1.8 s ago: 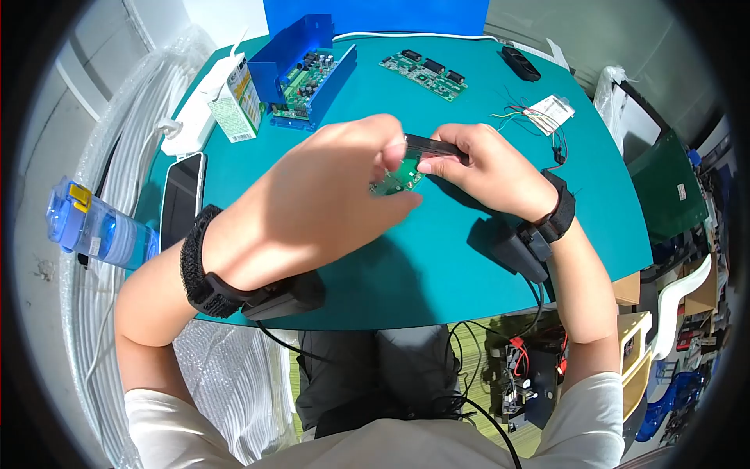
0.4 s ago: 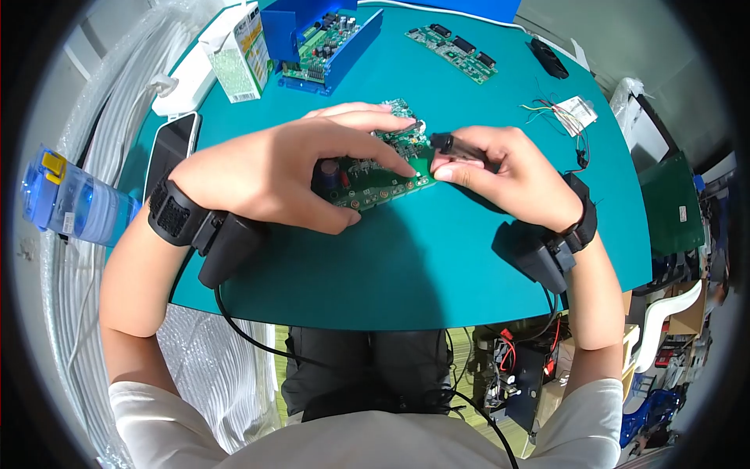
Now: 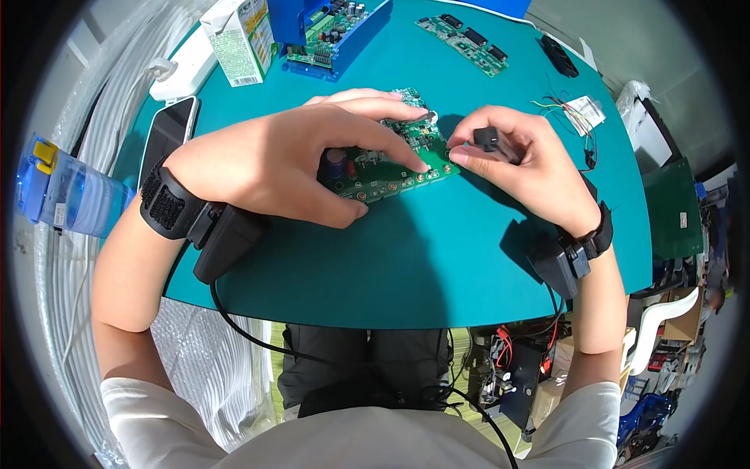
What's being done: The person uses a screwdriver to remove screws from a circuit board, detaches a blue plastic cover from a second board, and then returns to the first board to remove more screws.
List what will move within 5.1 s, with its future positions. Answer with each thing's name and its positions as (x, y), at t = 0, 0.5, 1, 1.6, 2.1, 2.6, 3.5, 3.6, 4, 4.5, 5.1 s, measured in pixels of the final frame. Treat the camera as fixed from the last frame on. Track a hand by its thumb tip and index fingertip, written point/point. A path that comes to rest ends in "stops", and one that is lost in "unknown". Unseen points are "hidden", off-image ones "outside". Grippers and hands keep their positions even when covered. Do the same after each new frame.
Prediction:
black screwdriver: (495, 143) (484, 162) (481, 160) (486, 147) (485, 157) (477, 175) (491, 174) (486, 177) (482, 182) (487, 171) (500, 162)
right hand: (452, 151)/(462, 151) (456, 170)/(456, 160) (464, 167)/(450, 156) (448, 167)/(457, 159) (458, 168)/(458, 157) (478, 172)/(461, 159) (468, 171)/(460, 160) (468, 171)/(464, 160) (453, 178)/(471, 168) (470, 170)/(459, 158) (469, 162)/(459, 147)

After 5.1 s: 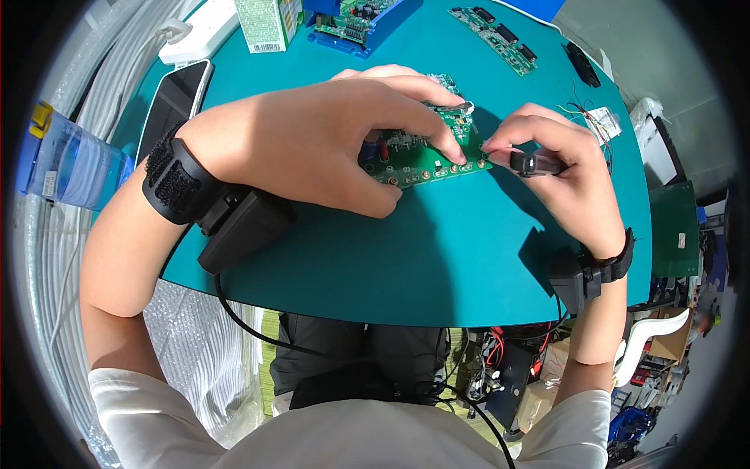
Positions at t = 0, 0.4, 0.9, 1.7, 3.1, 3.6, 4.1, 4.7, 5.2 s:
black screwdriver: (534, 164) (517, 174) (527, 172) (526, 179) (514, 174) (518, 171) (517, 181) (518, 170) (540, 157)

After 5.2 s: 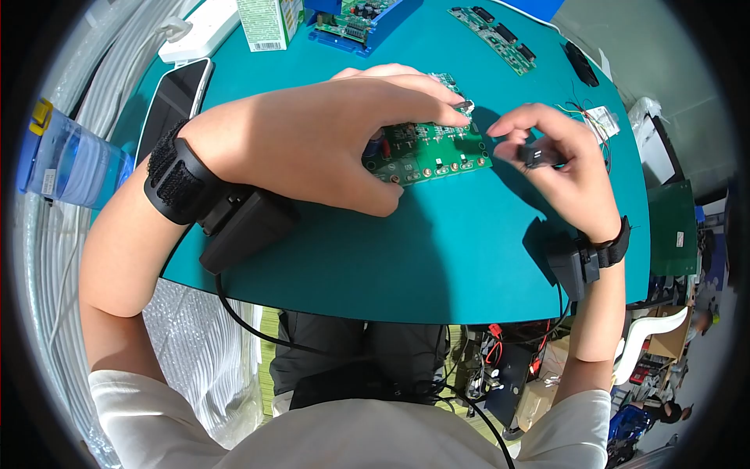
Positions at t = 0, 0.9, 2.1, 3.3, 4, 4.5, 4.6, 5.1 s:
black screwdriver: (539, 155) (515, 166) (511, 157) (511, 173) (516, 150) (515, 159) (519, 153) (577, 127)
right hand: (504, 157)/(504, 138) (491, 161)/(491, 153) (485, 164)/(495, 149) (495, 167)/(497, 154) (488, 165)/(490, 145) (490, 165)/(490, 152) (498, 155)/(496, 148) (529, 99)/(515, 142)

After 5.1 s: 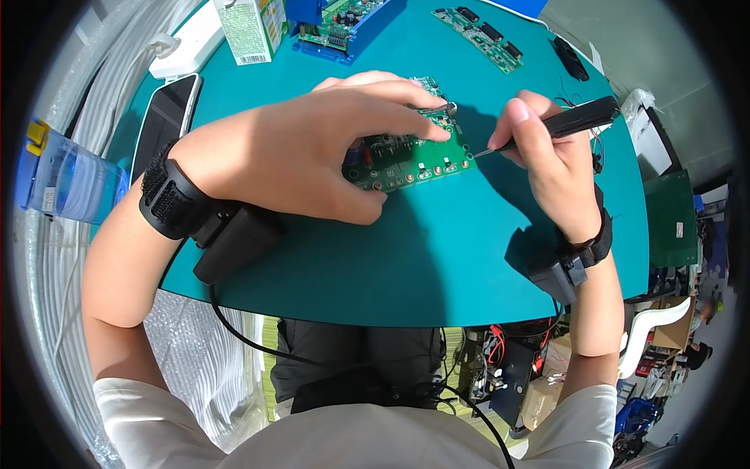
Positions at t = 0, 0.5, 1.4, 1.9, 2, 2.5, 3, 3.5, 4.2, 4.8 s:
black screwdriver: (560, 124) (551, 121) (527, 99) (529, 105) (527, 101) (526, 110) (537, 107) (535, 118) (530, 117) (533, 122)
right hand: (509, 99)/(498, 143) (495, 104)/(487, 147) (485, 87)/(482, 140) (473, 108)/(449, 63) (481, 105)/(457, 71) (567, 98)/(492, 72) (502, 104)/(504, 79) (608, 109)/(506, 44) (557, 104)/(527, 79) (566, 114)/(545, 72)

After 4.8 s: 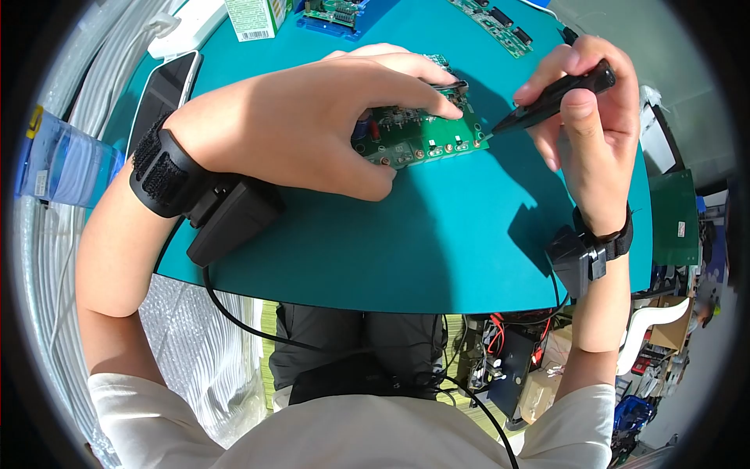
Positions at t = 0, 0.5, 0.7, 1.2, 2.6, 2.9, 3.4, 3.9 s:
black screwdriver: (552, 100) (548, 99) (554, 101) (552, 97) (536, 79) (547, 79) (571, 87) (552, 97)
right hand: (586, 92)/(562, 51) (561, 66)/(561, 47) (572, 71)/(571, 53) (595, 87)/(556, 41) (522, 94)/(505, 72) (534, 85)/(519, 76) (564, 92)/(543, 75) (528, 107)/(540, 99)

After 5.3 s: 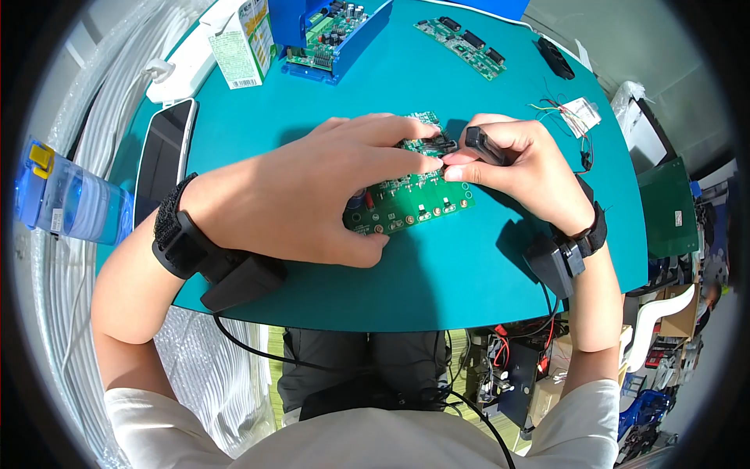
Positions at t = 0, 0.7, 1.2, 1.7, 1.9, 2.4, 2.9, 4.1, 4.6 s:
black screwdriver: (487, 147) (487, 154) (478, 150) (479, 158) (482, 159) (478, 165) (459, 187) (518, 158) (498, 164)
right hand: (448, 176)/(466, 169) (464, 174)/(455, 163) (453, 170)/(462, 160) (464, 175)/(466, 156) (463, 175)/(468, 157) (476, 176)/(466, 155) (475, 174)/(469, 164) (475, 160)/(466, 147) (463, 169)/(465, 156)

